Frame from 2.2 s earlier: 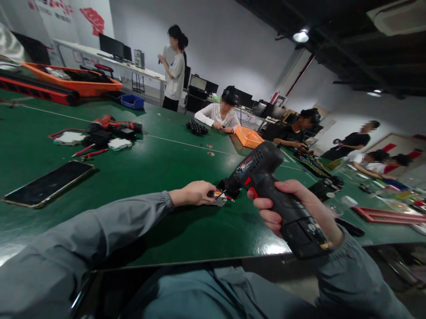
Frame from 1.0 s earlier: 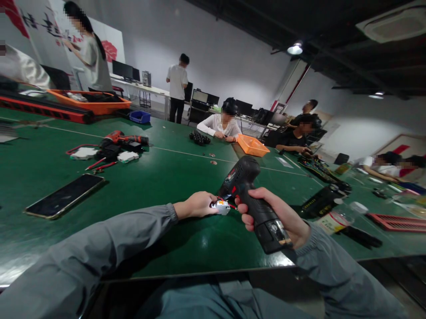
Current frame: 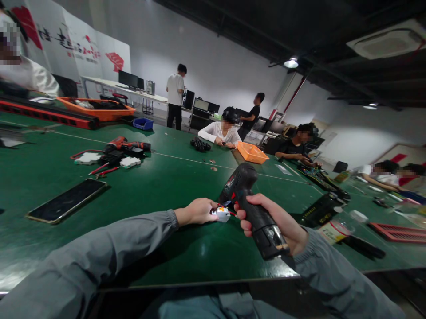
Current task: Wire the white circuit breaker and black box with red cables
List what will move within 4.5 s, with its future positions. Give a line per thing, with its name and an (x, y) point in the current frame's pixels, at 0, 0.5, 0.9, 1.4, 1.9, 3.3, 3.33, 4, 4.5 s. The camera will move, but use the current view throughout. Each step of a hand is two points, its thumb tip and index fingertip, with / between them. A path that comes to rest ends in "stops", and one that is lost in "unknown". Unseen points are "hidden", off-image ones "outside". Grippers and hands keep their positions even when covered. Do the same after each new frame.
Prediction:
black cordless drill: (250, 204) (250, 203) (257, 203) (279, 200) (266, 203) (266, 207) stops
red cable: (232, 214) (233, 215) (233, 215) (232, 214) (234, 214) (222, 215) stops
left hand: (220, 219)/(216, 216) (219, 219)/(214, 216) (220, 219)/(215, 215) (219, 219)/(214, 214) (231, 221)/(228, 213) (215, 217)/(213, 212) stops
right hand: (244, 199)/(237, 207) (243, 198)/(237, 205) (257, 201)/(243, 204) (270, 203)/(274, 205) (263, 211)/(268, 214) (225, 217)/(225, 215) (225, 218)/(225, 216) (226, 223)/(225, 221) (225, 221)/(223, 220)

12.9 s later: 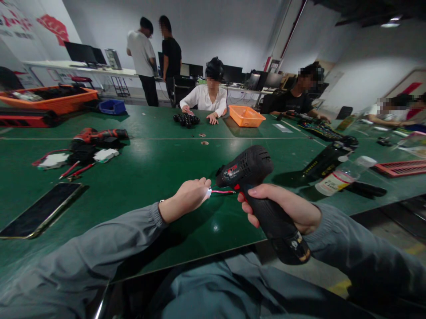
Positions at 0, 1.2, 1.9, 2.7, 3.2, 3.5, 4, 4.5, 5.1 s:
black cordless drill: (260, 193) (275, 177) (281, 178) stops
black box: (220, 172) (220, 172) (230, 172) (228, 175) (228, 175) (228, 175) (229, 170) (236, 172) (238, 181)
left hand: (210, 192)/(206, 191) (219, 194)/(214, 189) (217, 192)/(213, 192) (218, 191)/(212, 193) (219, 192)/(212, 193) (219, 191)/(213, 193) (218, 191)/(212, 193) (215, 190)/(210, 192) (209, 188)/(203, 190)
right hand: (246, 192)/(242, 201) (273, 184)/(280, 184) (233, 168)/(231, 168) (237, 166)/(234, 166) (238, 168)/(235, 170) (238, 166)/(234, 168) (229, 176)/(228, 162) (240, 178)/(237, 166) (244, 189)/(239, 177)

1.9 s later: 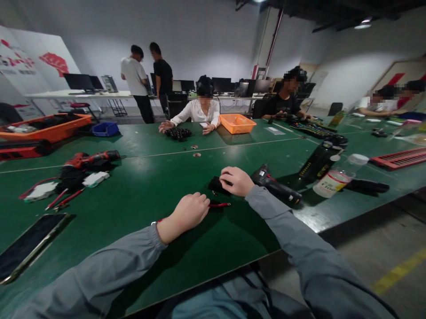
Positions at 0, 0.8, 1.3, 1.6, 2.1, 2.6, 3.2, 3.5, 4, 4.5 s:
red cable: (220, 205) (219, 204) (220, 204) (220, 204) (220, 203) (217, 203) (209, 201) stops
black box: (218, 185) (221, 185) (221, 185) (221, 185) (222, 180) (229, 181) (232, 191) (232, 194) stops
left hand: (208, 206)/(205, 207) (210, 206)/(204, 208) (210, 206)/(204, 208) (210, 206)/(205, 208) (210, 206)/(204, 208) (207, 205)/(201, 207) (199, 204)/(194, 206) stops
right hand: (223, 179)/(221, 179) (227, 177)/(225, 176) (231, 178)/(228, 179) (230, 176)/(227, 177) (221, 187)/(219, 173) (232, 188)/(228, 176) (239, 200)/(232, 187) (239, 202)/(231, 189) (235, 201)/(227, 190) (234, 201)/(226, 190)

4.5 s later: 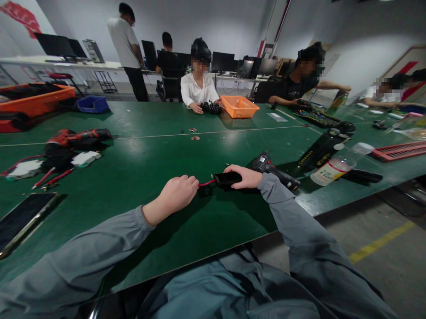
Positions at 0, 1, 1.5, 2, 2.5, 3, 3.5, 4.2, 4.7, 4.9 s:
right hand: (233, 186)/(225, 175) (233, 170)/(224, 168) (231, 170)/(226, 169) (231, 167)/(228, 168) (224, 174)/(223, 175) (232, 166)/(230, 168) (232, 167)/(230, 167) (229, 164)/(228, 166) (228, 165)/(228, 164) (225, 172)/(223, 171)

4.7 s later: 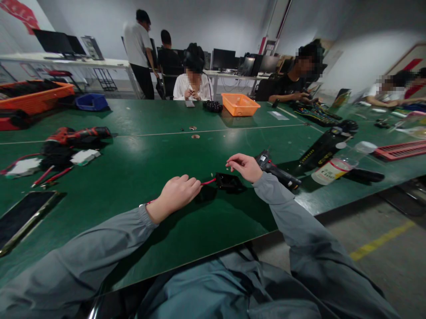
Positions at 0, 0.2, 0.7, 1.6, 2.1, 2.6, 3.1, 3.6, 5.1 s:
small metal screw: (227, 165) (223, 169) (221, 176) (221, 176) (221, 176) (221, 177) (224, 171) (233, 162) (223, 175)
right hand: (228, 163)/(228, 163) (226, 171)/(224, 169) (224, 178)/(220, 176) (224, 179)/(219, 177) (224, 180)/(220, 177) (224, 179)/(221, 178) (224, 175)/(225, 176) (231, 158)/(234, 160) (224, 176)/(224, 174)

